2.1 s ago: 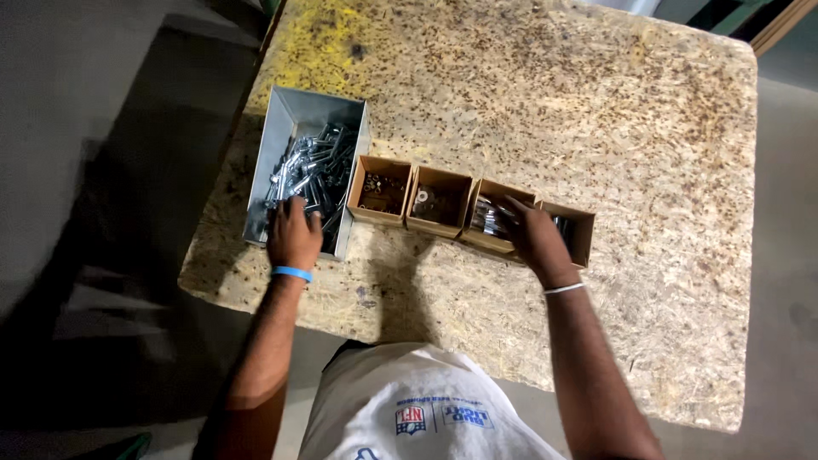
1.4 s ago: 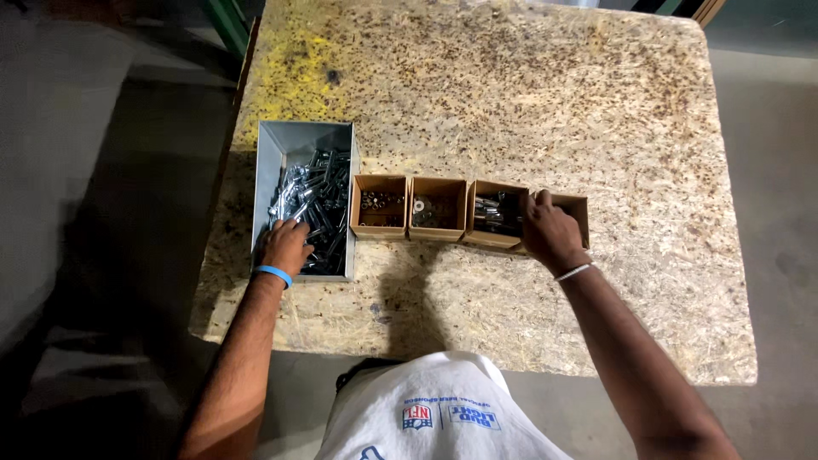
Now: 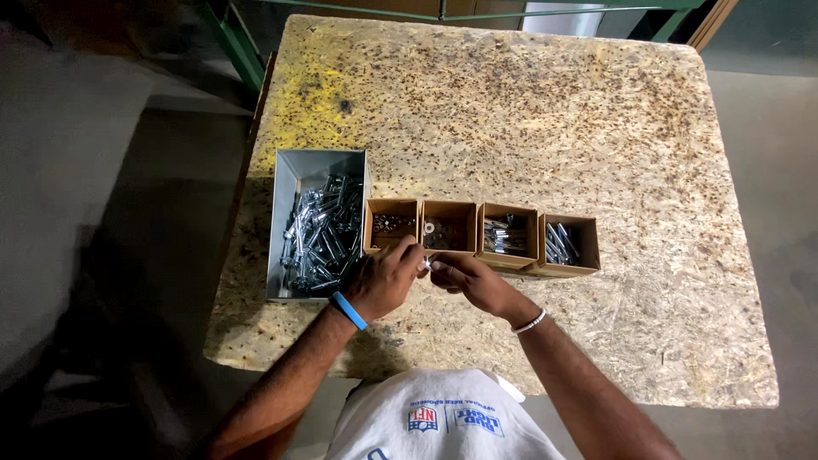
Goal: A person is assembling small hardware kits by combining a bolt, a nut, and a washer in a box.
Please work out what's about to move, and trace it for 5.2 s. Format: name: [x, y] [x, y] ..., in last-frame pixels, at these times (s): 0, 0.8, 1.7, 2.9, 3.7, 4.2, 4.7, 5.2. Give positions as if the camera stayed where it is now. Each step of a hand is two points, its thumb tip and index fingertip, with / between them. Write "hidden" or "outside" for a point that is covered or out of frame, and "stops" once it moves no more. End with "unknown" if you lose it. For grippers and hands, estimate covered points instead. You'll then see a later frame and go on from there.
silver bolt: [428, 264] [424, 240] [447, 235] hidden hidden hidden hidden hidden
silver bolt: hidden hidden hidden hidden hidden [367, 236] [414, 272] [431, 272]
left hand: [420, 260]/[417, 264] [416, 217]/[407, 240] [411, 204]/[397, 232] [496, 240]/[497, 235] [314, 225]/[311, 214] [361, 244]/[355, 239] [405, 266]/[398, 274] [425, 259]/[413, 269]
right hand: [434, 264]/[416, 267] [425, 249]/[425, 233] [447, 253]/[455, 217] [572, 246]/[567, 236] [478, 250]/[470, 235] [412, 269]/[403, 240] [417, 269]/[421, 290] [427, 286]/[431, 256]

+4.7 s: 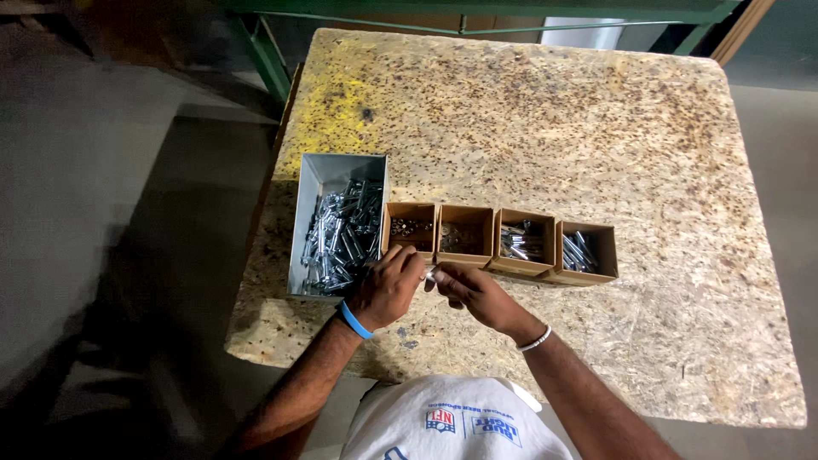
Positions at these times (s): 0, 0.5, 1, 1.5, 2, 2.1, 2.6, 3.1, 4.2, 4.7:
silver bolt: [431, 275] [447, 276] [446, 265] [453, 266] [450, 258] [449, 257] [445, 252] [445, 252] [507, 267] hidden
left hand: [422, 268]/[415, 276] [441, 262]/[430, 272] [444, 248]/[432, 263] [445, 244]/[431, 267] [442, 246]/[435, 269] [440, 245]/[432, 267] [439, 240]/[431, 252] [441, 243]/[432, 253] [492, 258]/[495, 249] [507, 251]/[510, 250]
right hand: [434, 272]/[438, 292] [443, 289]/[447, 260] [449, 271]/[436, 277] [448, 275]/[453, 265] [456, 271]/[458, 256] [454, 266]/[453, 256] [451, 261]/[450, 248] [448, 266]/[449, 251] [519, 294]/[528, 249] [589, 241]/[590, 237]

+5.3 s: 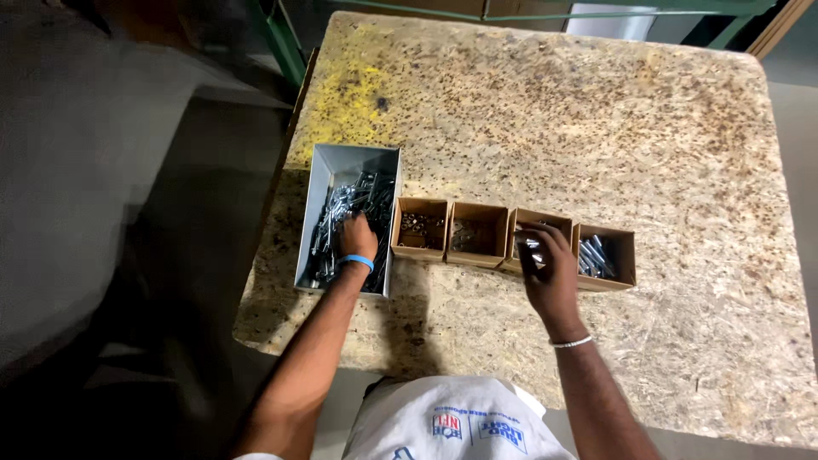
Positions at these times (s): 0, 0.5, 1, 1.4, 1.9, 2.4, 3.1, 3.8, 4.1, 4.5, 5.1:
silver bolt: hidden hidden hidden [430, 273] [466, 284] [469, 272] [478, 248] [516, 282] [537, 258] hidden hidden
left hand: [368, 232]/[365, 227] [368, 224]/[361, 224] [366, 232]/[360, 219] [429, 263]/[427, 261] [465, 268]/[455, 286] [461, 266]/[463, 265] [439, 216]/[430, 238] [501, 273]/[508, 261] [533, 261]/[537, 253] [514, 249]/[515, 248] [374, 221]/[371, 190]
right hand: [517, 244]/[512, 234] [500, 254]/[494, 247] [488, 258]/[482, 251] [440, 283]/[428, 266] [462, 287]/[465, 290] [471, 282]/[474, 280] [482, 267]/[481, 255] [502, 288]/[504, 256] [589, 296]/[590, 282] [604, 248]/[609, 234] [547, 248]/[543, 231]

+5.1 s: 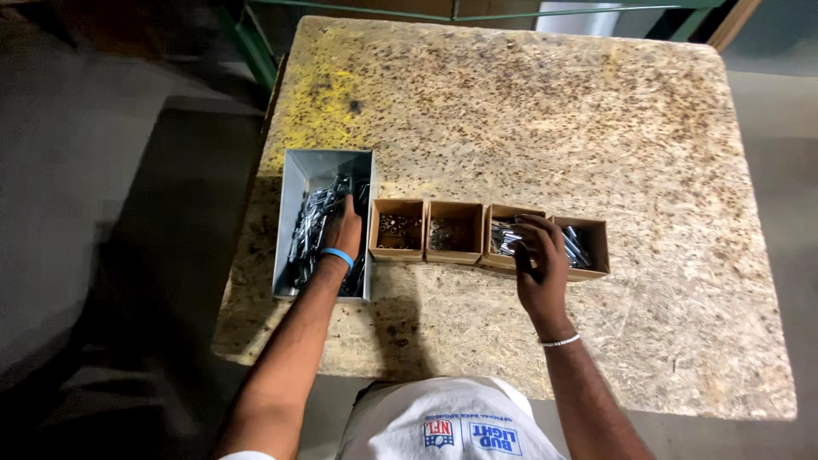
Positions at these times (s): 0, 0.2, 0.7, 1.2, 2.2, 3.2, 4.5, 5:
silver bolt: hidden hidden [387, 251] [437, 279] [440, 253] [442, 241] [603, 277] hidden
left hand: [352, 225]/[348, 194] [354, 222]/[358, 223] [389, 244]/[390, 246] [436, 268]/[426, 277] [438, 226]/[419, 259] [432, 219]/[427, 239] [498, 238]/[489, 235] [441, 234]/[434, 242]
right hand: [521, 242]/[515, 225] [526, 252]/[521, 237] [455, 279]/[449, 253] [429, 272]/[432, 288] [442, 251]/[438, 260] [438, 250]/[439, 237] [585, 271]/[589, 266] [581, 246]/[578, 241]

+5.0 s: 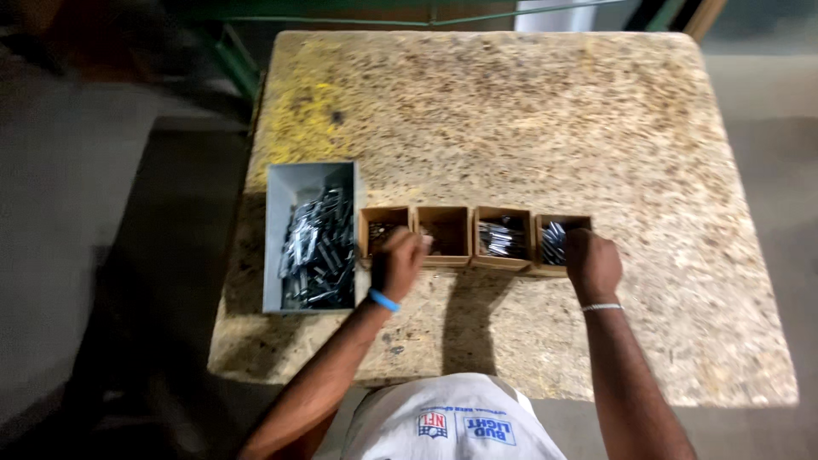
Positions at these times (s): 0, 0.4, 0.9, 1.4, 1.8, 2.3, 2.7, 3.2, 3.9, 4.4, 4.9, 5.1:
silver bolt: hidden hidden [346, 253] [416, 272] [424, 271] [433, 254] [431, 256] [435, 251] [466, 273] hidden hidden hidden
left hand: [428, 240]/[421, 248] [341, 249]/[338, 250] [352, 253]/[344, 258] [413, 277]/[419, 262] [418, 256]/[412, 280] [426, 255]/[428, 253] [415, 247]/[416, 263] [402, 230]/[397, 263] [453, 277]/[459, 264] [493, 243]/[489, 242] [386, 231]/[386, 240] [333, 245]/[330, 246]
right hand: [569, 242]/[566, 237] [510, 246]/[504, 234] [430, 274]/[418, 256] [421, 270]/[424, 289] [420, 268]/[416, 276] [439, 259]/[443, 270] [436, 261]/[440, 271] [441, 260]/[439, 260] [462, 271]/[458, 262] [576, 262]/[580, 256] [563, 235]/[561, 232] [520, 230]/[521, 222]

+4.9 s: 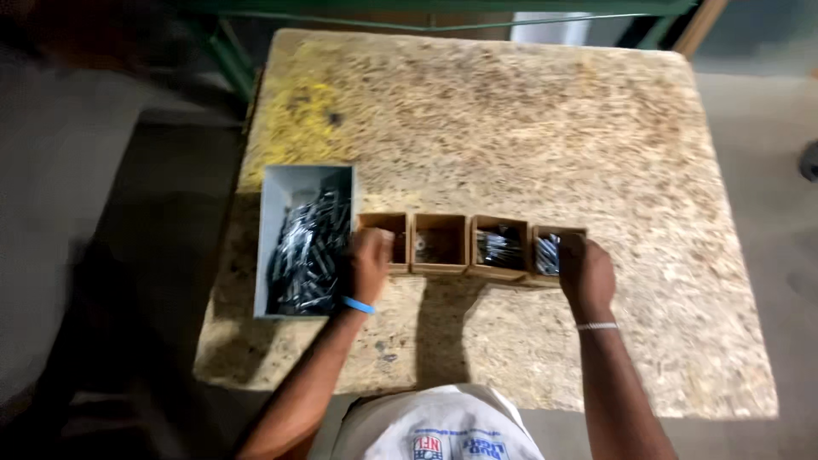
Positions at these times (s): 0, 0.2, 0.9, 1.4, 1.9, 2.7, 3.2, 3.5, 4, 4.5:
silver bolt: hidden hidden [361, 283] [422, 301] [438, 291] [452, 278] [455, 253] [479, 282] [498, 293] [577, 273]
left hand: [386, 236]/[385, 245] [329, 248]/[327, 248] [364, 285]/[362, 291] [414, 295]/[408, 300] [429, 287]/[426, 294] [423, 250]/[415, 282] [413, 260]/[407, 240] [461, 284]/[469, 273] [496, 291]/[502, 287] [487, 246]/[492, 241]
right hand: [562, 246]/[559, 243] [522, 240]/[523, 233] [382, 300]/[376, 272] [428, 298]/[415, 300] [443, 293]/[442, 301] [449, 289]/[455, 274] [454, 265]/[457, 254] [466, 285]/[460, 275] [500, 293]/[496, 293] [571, 274]/[569, 266]

